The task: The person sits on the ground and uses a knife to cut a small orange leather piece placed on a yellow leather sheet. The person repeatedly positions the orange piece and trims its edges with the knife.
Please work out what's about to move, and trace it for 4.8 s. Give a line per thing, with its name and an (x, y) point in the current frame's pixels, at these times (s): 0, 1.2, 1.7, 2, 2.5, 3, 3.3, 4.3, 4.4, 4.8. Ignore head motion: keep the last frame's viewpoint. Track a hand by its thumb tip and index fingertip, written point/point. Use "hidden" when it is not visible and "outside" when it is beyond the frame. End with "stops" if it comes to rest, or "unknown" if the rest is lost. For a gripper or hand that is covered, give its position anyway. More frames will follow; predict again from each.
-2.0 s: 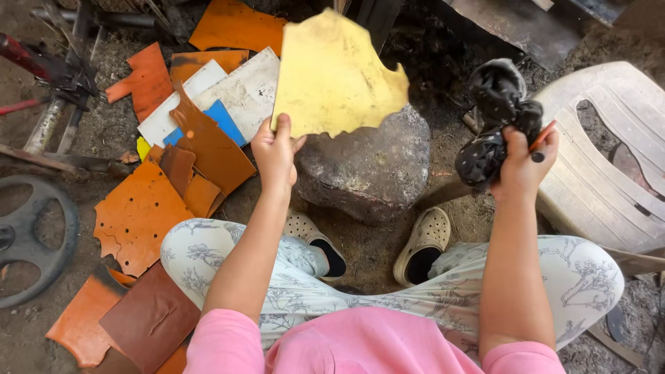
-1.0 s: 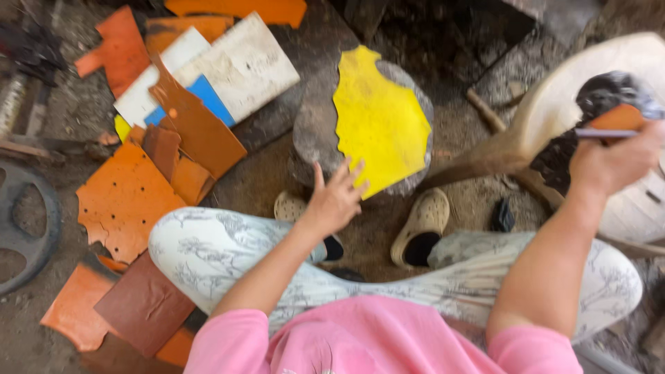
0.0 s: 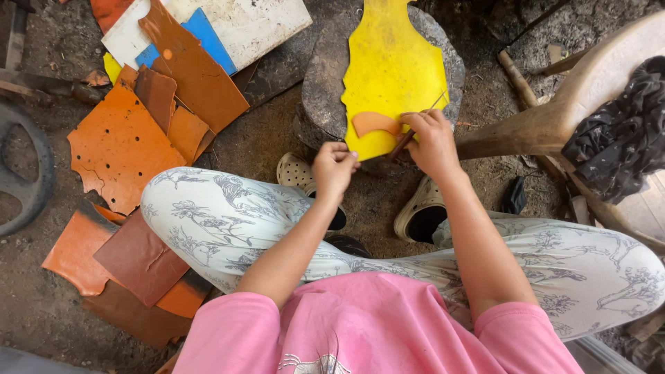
large yellow leather sheet: (395, 75) (391, 46) stops
small curved orange leather piece: (376, 123) (365, 113) (368, 116) (368, 116) (372, 113) (375, 110) (376, 113) (370, 117) stops
thin knife with dark wooden handle: (412, 135) (403, 128) (445, 114) (513, 62) (501, 49) (447, 74) (436, 94) (378, 78) (384, 78) (433, 98)
left hand: (354, 151)/(348, 147) (319, 111)/(317, 97) (316, 95)/(304, 78) (360, 52)/(333, 28) (410, 148)/(409, 107) (370, 133)/(378, 116) (371, 135)/(378, 120) (373, 141)/(374, 126) (372, 142)/(374, 126) (368, 137)/(374, 122)
right hand: (405, 137)/(401, 120) (385, 126)/(402, 121) (431, 88)/(427, 95) (489, 38)/(461, 13) (471, 16)/(450, 14) (419, 72)/(432, 71) (412, 86)/(421, 83) (354, 78)/(367, 91) (362, 76)/(375, 89) (409, 89)/(416, 105)

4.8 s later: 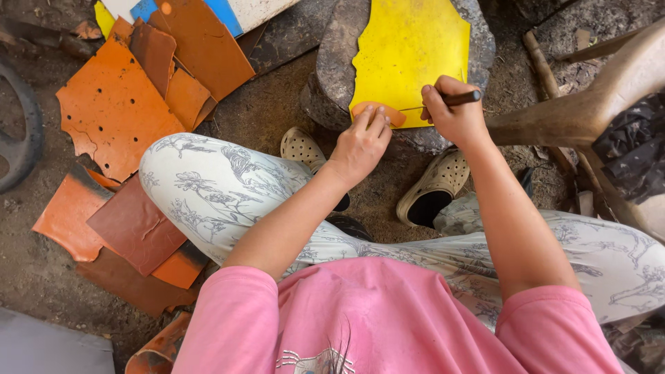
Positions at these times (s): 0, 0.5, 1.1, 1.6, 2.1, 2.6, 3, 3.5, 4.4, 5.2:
small curved orange leather piece: (379, 111) (391, 109) (386, 109) (390, 110) (392, 106) (401, 105) (404, 103) (402, 104) (411, 109) (414, 108)
thin knife with dark wooden handle: (451, 101) (456, 120) (412, 130) (437, 126) (446, 131) (439, 133) (409, 177) (399, 136) (397, 133) (398, 130)
left hand: (378, 135)/(385, 121) (379, 115)/(385, 118) (378, 119)/(381, 119) (375, 114)/(381, 115) (379, 110)/(382, 111) (384, 109)/(393, 110) (396, 108)/(407, 106) (387, 103)/(385, 93) (388, 103)/(393, 94) (388, 104)/(394, 93)
right hand: (426, 88)/(432, 106) (433, 102)/(434, 119) (385, 116)/(394, 131) (414, 111)/(426, 127) (430, 109)/(435, 124) (425, 110)/(439, 131) (390, 154)/(395, 162) (378, 112)/(386, 125) (377, 108)/(387, 122) (379, 110)/(387, 119)

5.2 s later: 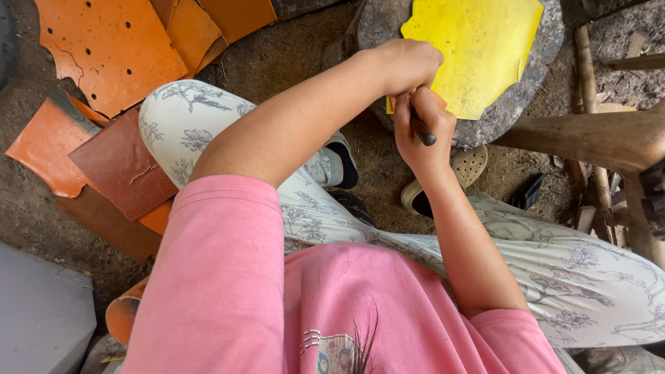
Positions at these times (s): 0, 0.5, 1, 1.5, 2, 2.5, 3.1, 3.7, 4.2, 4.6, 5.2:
small curved orange leather piece: (439, 101) (422, 89) (397, 77) (409, 80) (418, 85) (426, 86) (413, 78) (505, 45) (472, 40) (418, 49) (423, 39)
thin knife with dark wooden handle: (421, 127) (476, 156) (421, 101) (424, 147) (416, 143) (407, 143) (468, 133) (533, 86) (512, 81) (476, 71) (459, 65)
left hand: (411, 90)/(420, 80) (413, 88)/(405, 80) (363, 79)/(355, 70) (393, 83)/(377, 24) (405, 86)/(394, 38) (410, 89)/(402, 44) (400, 61)/(378, 48) (374, 84)/(368, 79) (363, 77)/(356, 65) (367, 10)/outside (401, 35)/(400, 14)
right hand: (404, 100)/(411, 113) (458, 139)/(462, 153) (408, 96)/(413, 87) (411, 124)/(413, 132) (408, 119)/(411, 132) (401, 118)/(406, 133) (433, 116)/(443, 111) (502, 68)/(524, 71) (477, 66)/(503, 66) (453, 56)/(474, 55) (433, 63)/(455, 56)

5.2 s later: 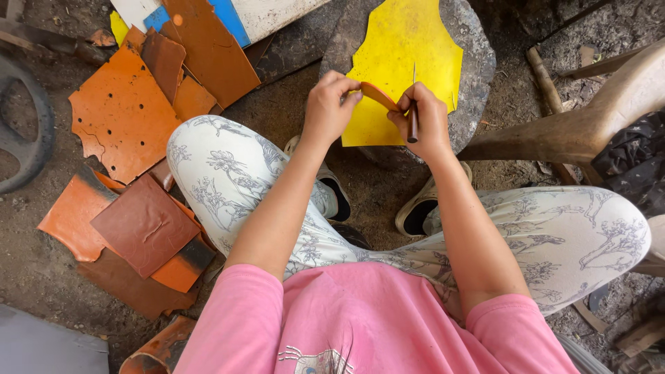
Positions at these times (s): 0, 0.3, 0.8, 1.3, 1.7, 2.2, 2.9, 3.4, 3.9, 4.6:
small curved orange leather piece: (379, 97) (380, 70) (392, 110) (383, 103) stops
thin knife with dark wooden handle: (412, 112) (406, 112) (453, 115) (421, 121) (424, 120) (420, 117) (418, 117) (418, 117) (421, 118) (426, 119)
left hand: (361, 96)/(357, 81) (380, 83)/(374, 63) (381, 94)/(395, 82) (360, 104)/(362, 92) (333, 75)/(336, 64) (325, 71)/(328, 62) (330, 76)/(334, 68) (333, 80)/(339, 73) (390, 130)/(396, 106) (399, 135)/(401, 109)
right hand: (392, 114)/(407, 106) (388, 106)/(401, 105) (434, 98)/(450, 98) (400, 119)/(415, 113) (403, 118)/(416, 110) (401, 115)/(412, 109) (401, 115)/(409, 109) (401, 115)/(409, 109) (408, 118)/(413, 109) (414, 119)/(417, 111)

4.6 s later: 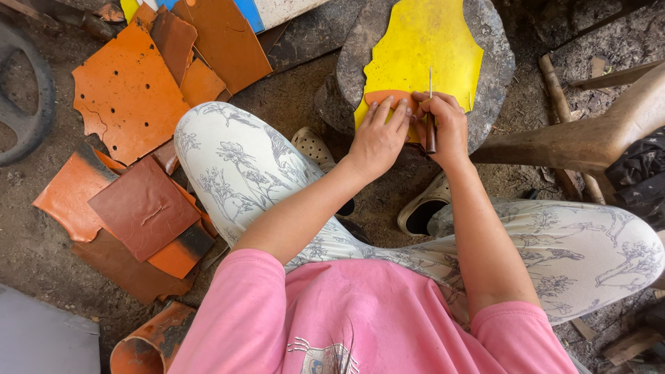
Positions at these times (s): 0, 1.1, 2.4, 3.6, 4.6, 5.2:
small curved orange leather piece: (390, 98) (384, 101) (410, 91) (423, 100) (407, 107) (415, 109)
thin knife with dark wooden handle: (431, 122) (417, 62) (467, 119) (445, 147) (427, 135) (450, 132)
left hand: (403, 136)/(407, 110) (406, 151)/(411, 114) (403, 113)/(411, 107) (411, 106)/(418, 106) (398, 112)/(400, 105) (408, 116)/(408, 97)
right hand: (420, 121)/(423, 113) (394, 47)/(396, 74) (458, 92)/(452, 112) (438, 118)/(439, 141) (412, 108)/(404, 118) (432, 106)/(440, 128)

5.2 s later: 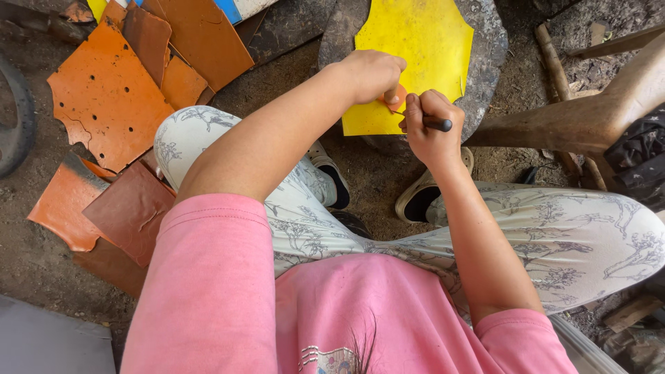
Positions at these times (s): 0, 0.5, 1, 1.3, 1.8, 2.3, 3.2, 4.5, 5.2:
small curved orange leather piece: (396, 97) (399, 93) (400, 96) (403, 94) (395, 80) (395, 82) (395, 77) (389, 71) (438, 70)
thin knife with dark wooden handle: (429, 122) (453, 121) (446, 123) (421, 147) (485, 59) (414, 60) (408, 81) (441, 60) (460, 86)
left hand: (388, 104)/(388, 85) (390, 98)/(387, 87) (390, 98)/(389, 86) (393, 96)/(392, 89) (405, 117)/(406, 104) (427, 124)/(428, 114) (449, 106)/(450, 86) (408, 112)/(409, 95) (346, 106)/(340, 105)
right hand: (409, 95)/(419, 118) (434, 96)/(431, 114) (434, 93)/(434, 113) (414, 114)/(419, 133) (454, 34)/(453, 56) (383, 55)/(401, 73) (379, 66)/(399, 77) (411, 46)/(416, 61) (435, 87)/(458, 70)

